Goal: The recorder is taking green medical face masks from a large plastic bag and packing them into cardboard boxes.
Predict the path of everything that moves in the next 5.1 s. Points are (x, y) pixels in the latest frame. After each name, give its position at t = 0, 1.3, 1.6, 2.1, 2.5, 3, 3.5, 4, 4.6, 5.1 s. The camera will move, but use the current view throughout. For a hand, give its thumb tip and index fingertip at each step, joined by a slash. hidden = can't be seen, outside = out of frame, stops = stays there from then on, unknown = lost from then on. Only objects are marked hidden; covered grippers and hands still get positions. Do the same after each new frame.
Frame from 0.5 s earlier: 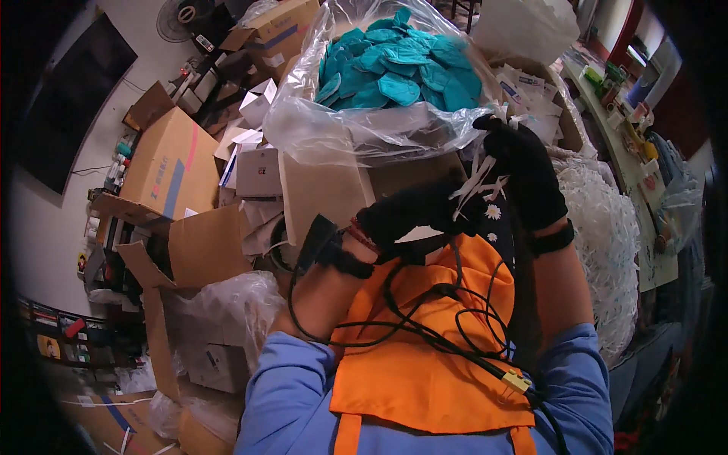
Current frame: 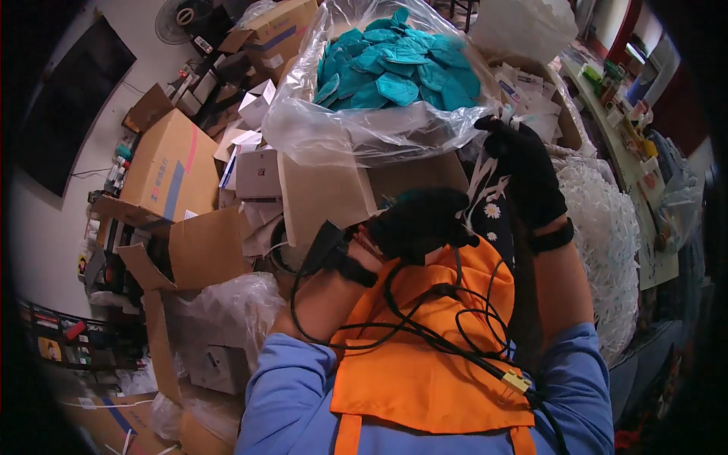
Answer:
bunch of white elastic straps: (481, 185) (487, 184) (484, 182) (494, 187) (496, 191) (479, 182) (491, 217) (492, 222) (467, 203) (459, 209)
left hand: (465, 237)/(466, 218) (477, 244)/(477, 222) (469, 231)/(467, 213) (477, 220)/(481, 223) (486, 236)/(489, 225) (453, 229)/(455, 202) (488, 228)/(499, 224) (475, 241)/(490, 242) (501, 221)/(501, 208) (467, 244)/(478, 224)
right hand: (503, 134)/(482, 128) (504, 149)/(489, 131) (504, 155)/(490, 138) (513, 159)/(501, 140) (512, 167)/(502, 145) (541, 156)/(532, 137) (523, 147)/(502, 135) (535, 144)/(516, 136) (505, 154)/(492, 154) (539, 167)/(547, 140)

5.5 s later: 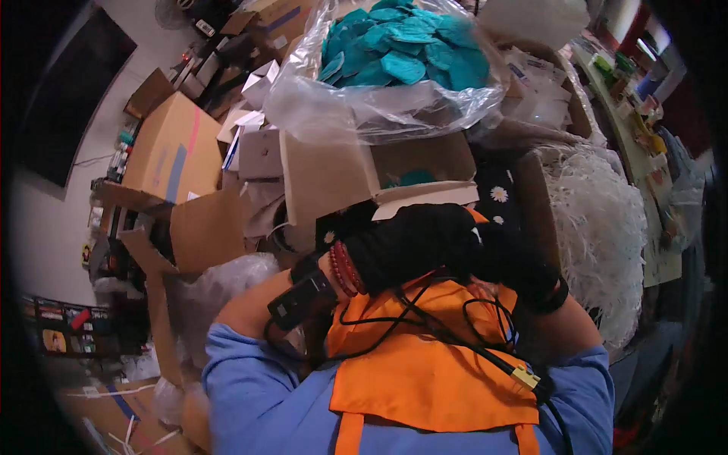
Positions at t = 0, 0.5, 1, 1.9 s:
bunch of white elastic straps: (477, 234) (507, 318) hidden hidden
left hand: (458, 249)/(471, 233) (434, 326)/(453, 313) (329, 346)/(348, 338) (257, 181)/(255, 178)
right hand: (463, 259)/(451, 240) (481, 327)/(453, 310) (504, 319)/(485, 306) (639, 177)/(651, 171)

